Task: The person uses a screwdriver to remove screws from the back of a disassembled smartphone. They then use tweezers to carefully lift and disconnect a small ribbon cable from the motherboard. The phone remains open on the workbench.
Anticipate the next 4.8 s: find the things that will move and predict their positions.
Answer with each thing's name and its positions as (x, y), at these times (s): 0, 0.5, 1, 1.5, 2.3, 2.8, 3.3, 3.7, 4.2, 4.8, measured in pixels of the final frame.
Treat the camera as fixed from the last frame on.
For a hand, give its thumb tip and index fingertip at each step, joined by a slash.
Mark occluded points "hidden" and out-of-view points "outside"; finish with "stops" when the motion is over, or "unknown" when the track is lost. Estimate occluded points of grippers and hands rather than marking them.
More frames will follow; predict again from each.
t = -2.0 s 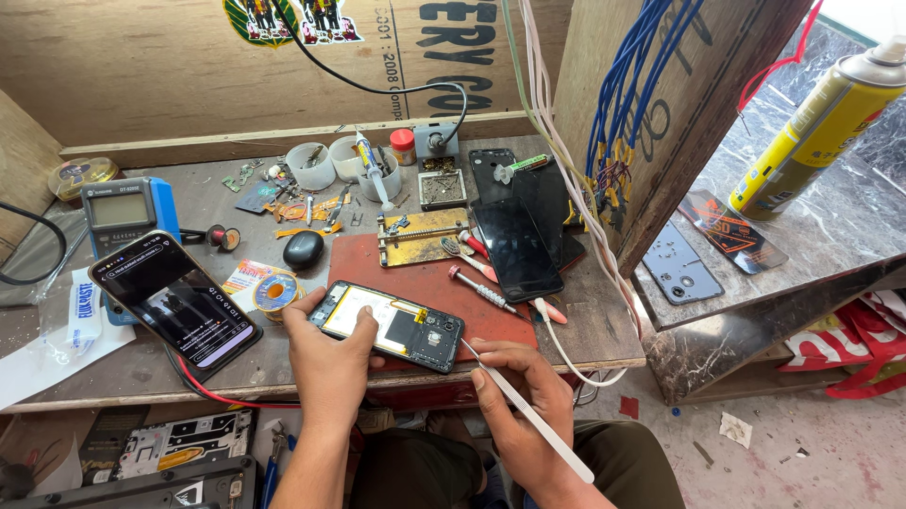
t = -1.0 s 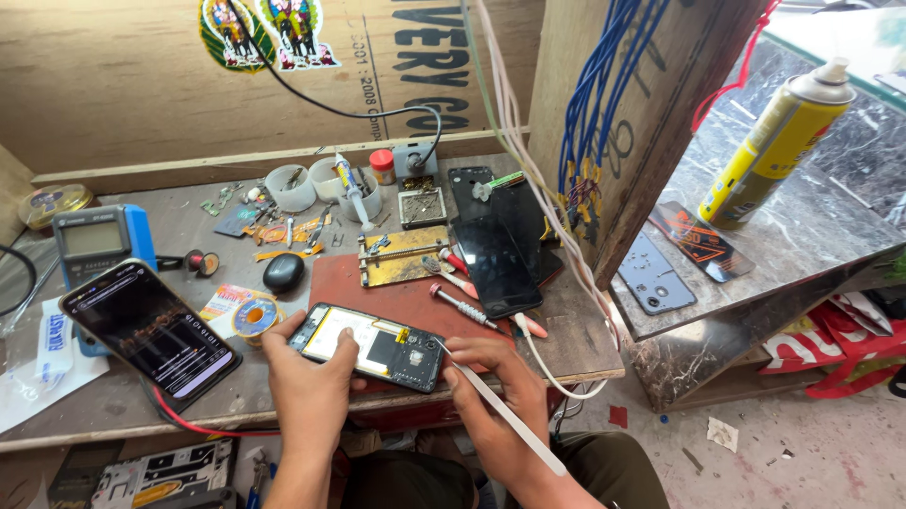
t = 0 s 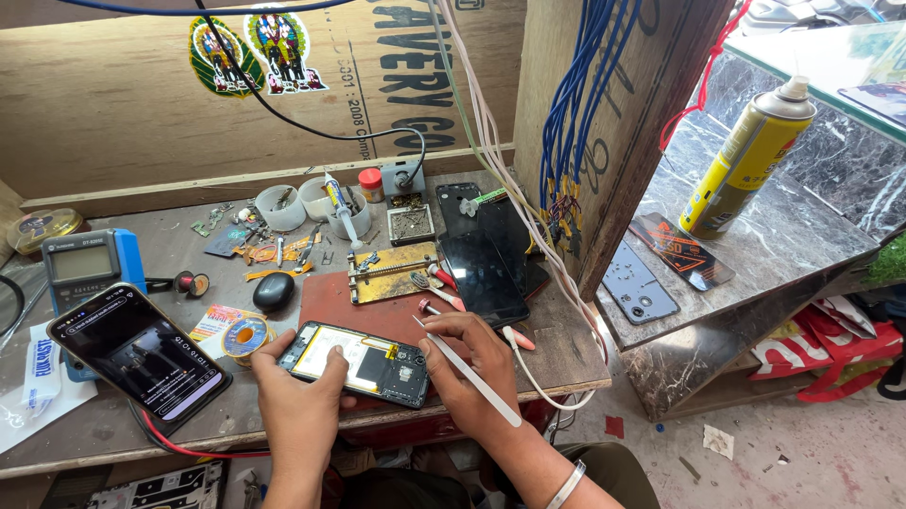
long silver tweezers: (467, 372) (467, 372) (468, 372) (468, 371) (468, 371) (517, 391) (513, 420) (516, 423) (508, 432) (492, 454)
right hand: (425, 344)/(432, 328) (425, 345)/(432, 329) (425, 345)/(432, 330) (425, 345)/(432, 329) (427, 344)/(433, 328) (462, 369)/(467, 352) (455, 409)/(457, 399) (460, 406)/(464, 404) (450, 411)/(457, 405) (441, 423)/(452, 412)

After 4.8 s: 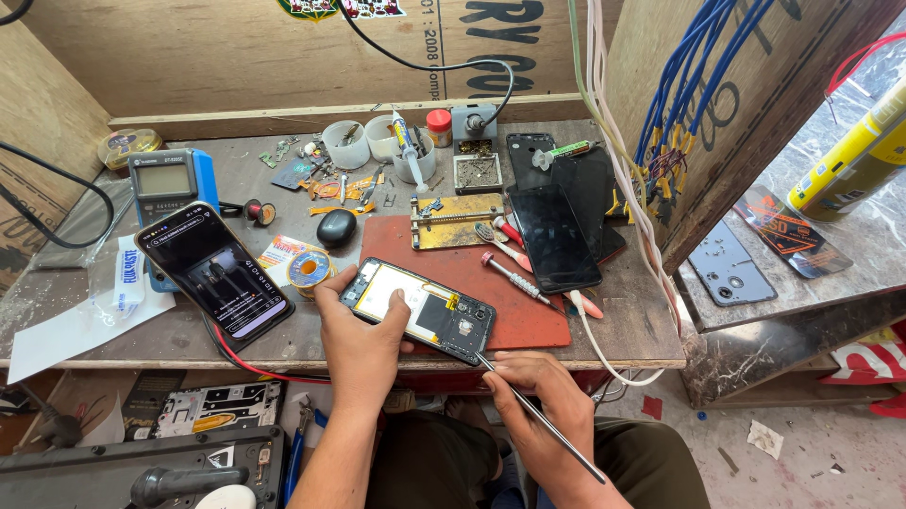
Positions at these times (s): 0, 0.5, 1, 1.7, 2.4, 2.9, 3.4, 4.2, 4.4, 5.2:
long silver tweezers: (541, 417) (555, 411) (549, 417) (613, 400) (813, 258) (827, 373) (642, 302) (634, 286) (636, 296) (636, 296)
left hand: (401, 293)/(360, 271) (402, 293)/(358, 271) (401, 293)/(360, 271) (401, 293)/(360, 271) (393, 293)/(351, 272) (396, 290)/(361, 271) (382, 287)/(355, 272) (396, 285)/(368, 269) (395, 284)/(365, 268) (404, 319)/(341, 296)
right hand: (491, 378)/(503, 370) (506, 373)/(513, 366) (499, 376)/(509, 369) (561, 360)/(570, 355) (743, 255)/(752, 249) (727, 337)/(720, 332) (636, 322)/(644, 297) (635, 315)/(630, 282) (622, 310)/(627, 292) (509, 293)/(487, 266)

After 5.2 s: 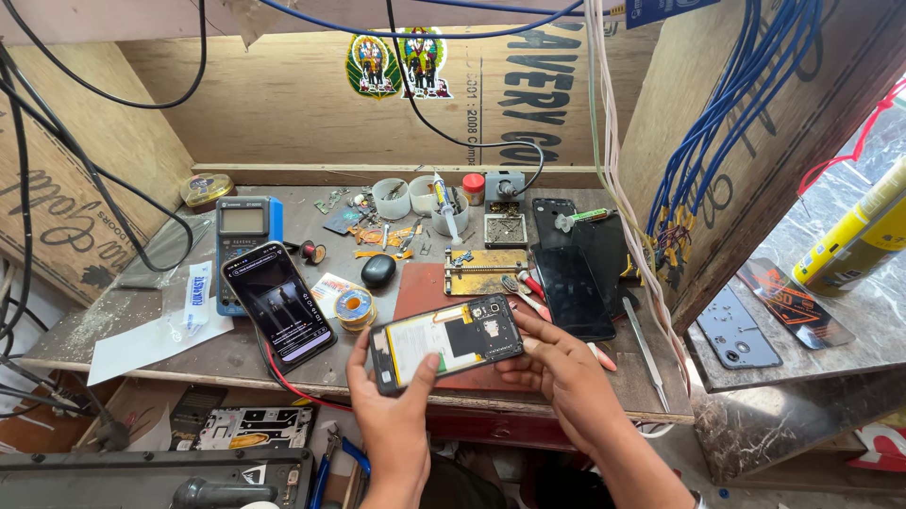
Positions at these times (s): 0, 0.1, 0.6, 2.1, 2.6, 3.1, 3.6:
black smartphone with back cover removed: (446, 344) (445, 351) (485, 366) (474, 336) (474, 321) (475, 322) (478, 349)
left hand: (431, 357)/(375, 331) (434, 375)/(389, 346) (473, 360)/(474, 341) (475, 349)/(466, 308) (469, 344)/(456, 299) (455, 332)/(453, 294) (450, 316)/(453, 298)
right hand: (528, 341)/(509, 315) (526, 340)/(507, 313) (538, 300)/(517, 293) (546, 288)/(552, 286) (467, 378)/(498, 324) (489, 361)/(490, 322) (479, 395)/(481, 349)

